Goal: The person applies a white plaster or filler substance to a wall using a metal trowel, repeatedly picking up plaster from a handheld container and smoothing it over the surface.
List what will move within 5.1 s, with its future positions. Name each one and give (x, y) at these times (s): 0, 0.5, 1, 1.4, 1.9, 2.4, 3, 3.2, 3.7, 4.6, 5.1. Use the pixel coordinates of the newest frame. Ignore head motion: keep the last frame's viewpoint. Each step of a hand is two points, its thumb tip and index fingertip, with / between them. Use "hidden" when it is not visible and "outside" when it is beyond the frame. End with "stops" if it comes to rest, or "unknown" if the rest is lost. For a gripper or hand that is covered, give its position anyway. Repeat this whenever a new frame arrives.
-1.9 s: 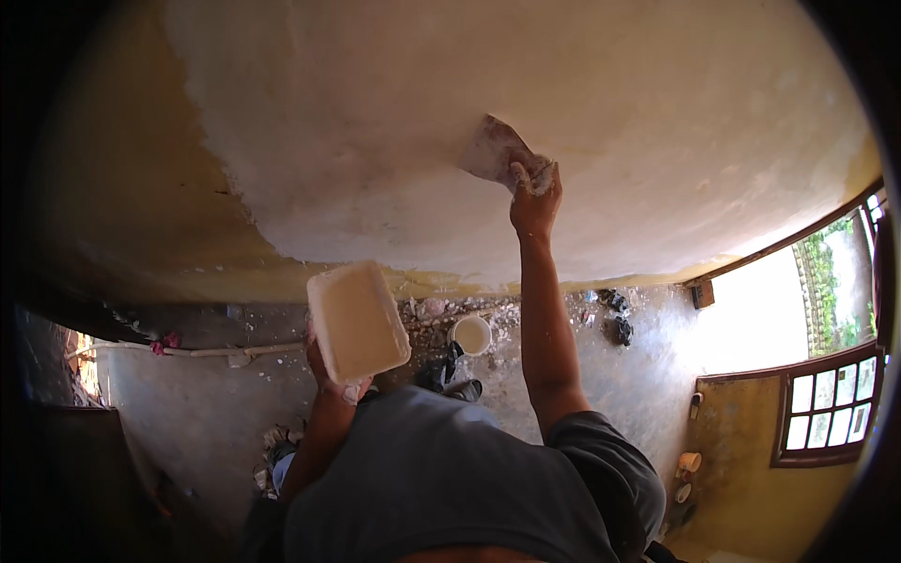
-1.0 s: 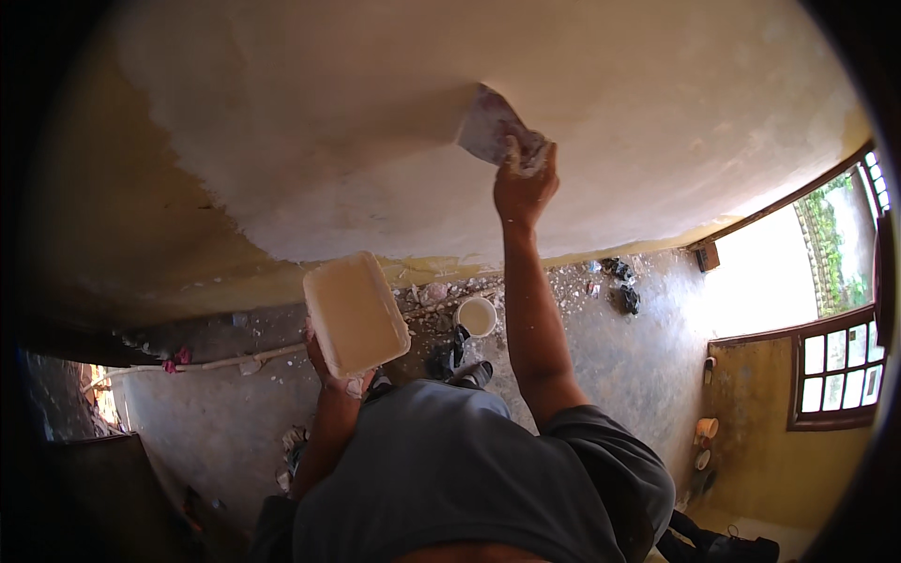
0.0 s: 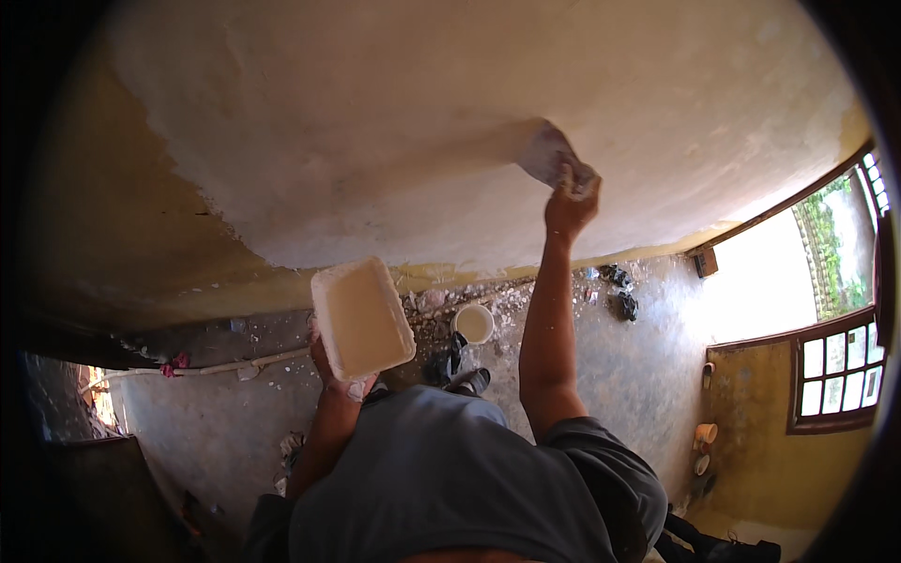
metal plastering trowel: (550, 156) (542, 146) (520, 117) (586, 75) (606, 65) (543, 106) (514, 156) (669, 73) (488, 180) (516, 53) hidden
right hand: (568, 169)/(577, 167) (565, 153)/(571, 153) (549, 129)/(547, 106) (607, 85)/(607, 68) (612, 74)/(614, 62) (569, 102)/(569, 90) (554, 153)/(545, 131) (682, 80)/(688, 75) (504, 182)/(510, 177) (551, 49)/(563, 23) unknown

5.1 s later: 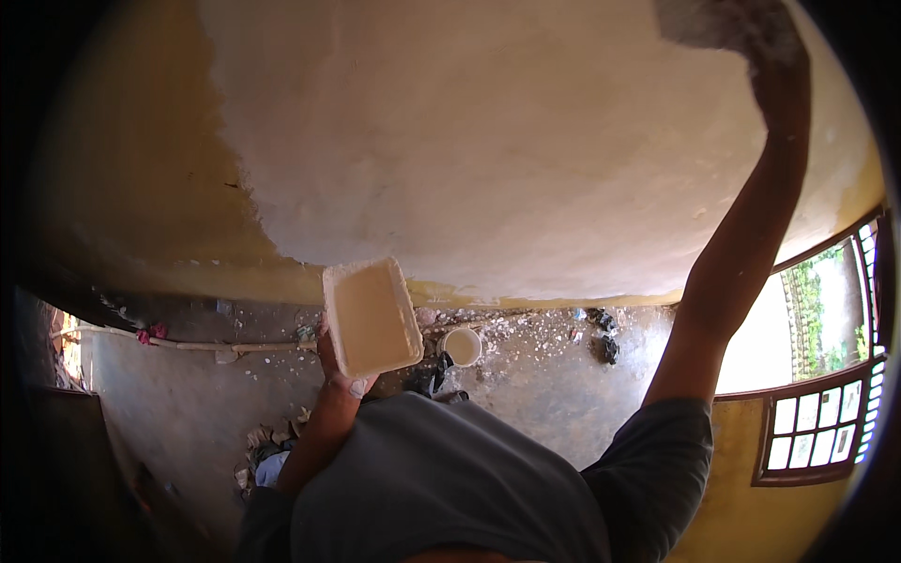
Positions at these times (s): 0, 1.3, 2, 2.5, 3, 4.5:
metal plastering trowel: hidden (460, 260) (420, 284) (433, 200) outside outside
rectangular plastic plaster tub: (372, 318) (382, 312) (384, 304) (340, 279) (328, 310) (320, 320)
left hand: (333, 308)/(362, 289) (338, 304)/(369, 284) (341, 304)/(373, 272) (288, 275)/(320, 250) (285, 310)/(309, 287) (281, 325)/(299, 304)

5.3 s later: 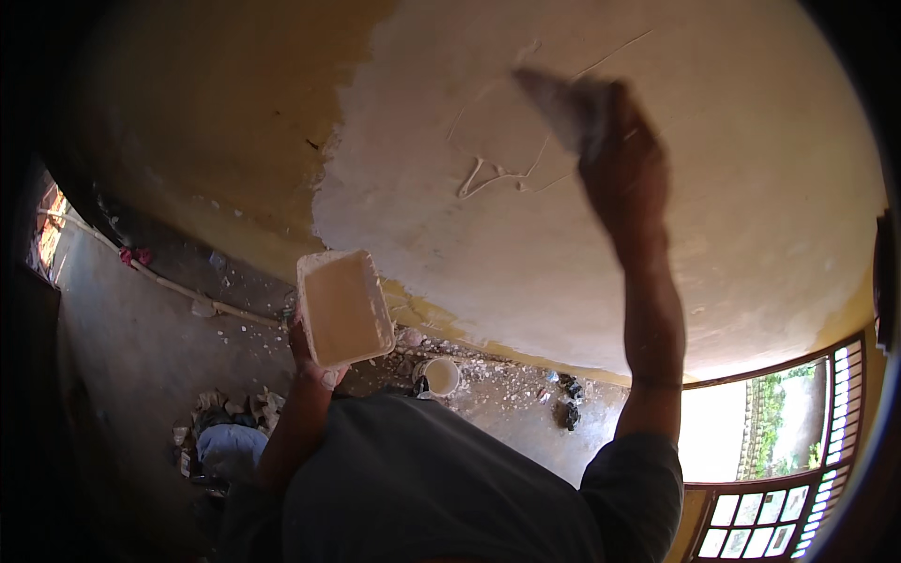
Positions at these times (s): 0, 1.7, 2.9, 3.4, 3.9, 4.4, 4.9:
metal plastering trowel: (560, 107) (724, 16) (745, 47) (455, 224) (636, 124) (773, 101) (485, 234)
rectangular plastic plaster tub: (345, 308) (327, 304) (327, 308) (327, 311) (334, 312) (341, 311) (342, 313)
left hand: (304, 302)/(330, 283) (285, 302)/(313, 284) (283, 308)/(309, 291) (284, 306)/(311, 290) (289, 309)/(317, 293) (297, 303)/(326, 289) (300, 306)/(327, 292)
right hand: (579, 125)/(589, 105) (745, 5)/outside (743, 29)/(757, 32) (466, 238)/(467, 232) (654, 129)/(665, 112) (770, 93)/(778, 88) (496, 247)/(500, 241)

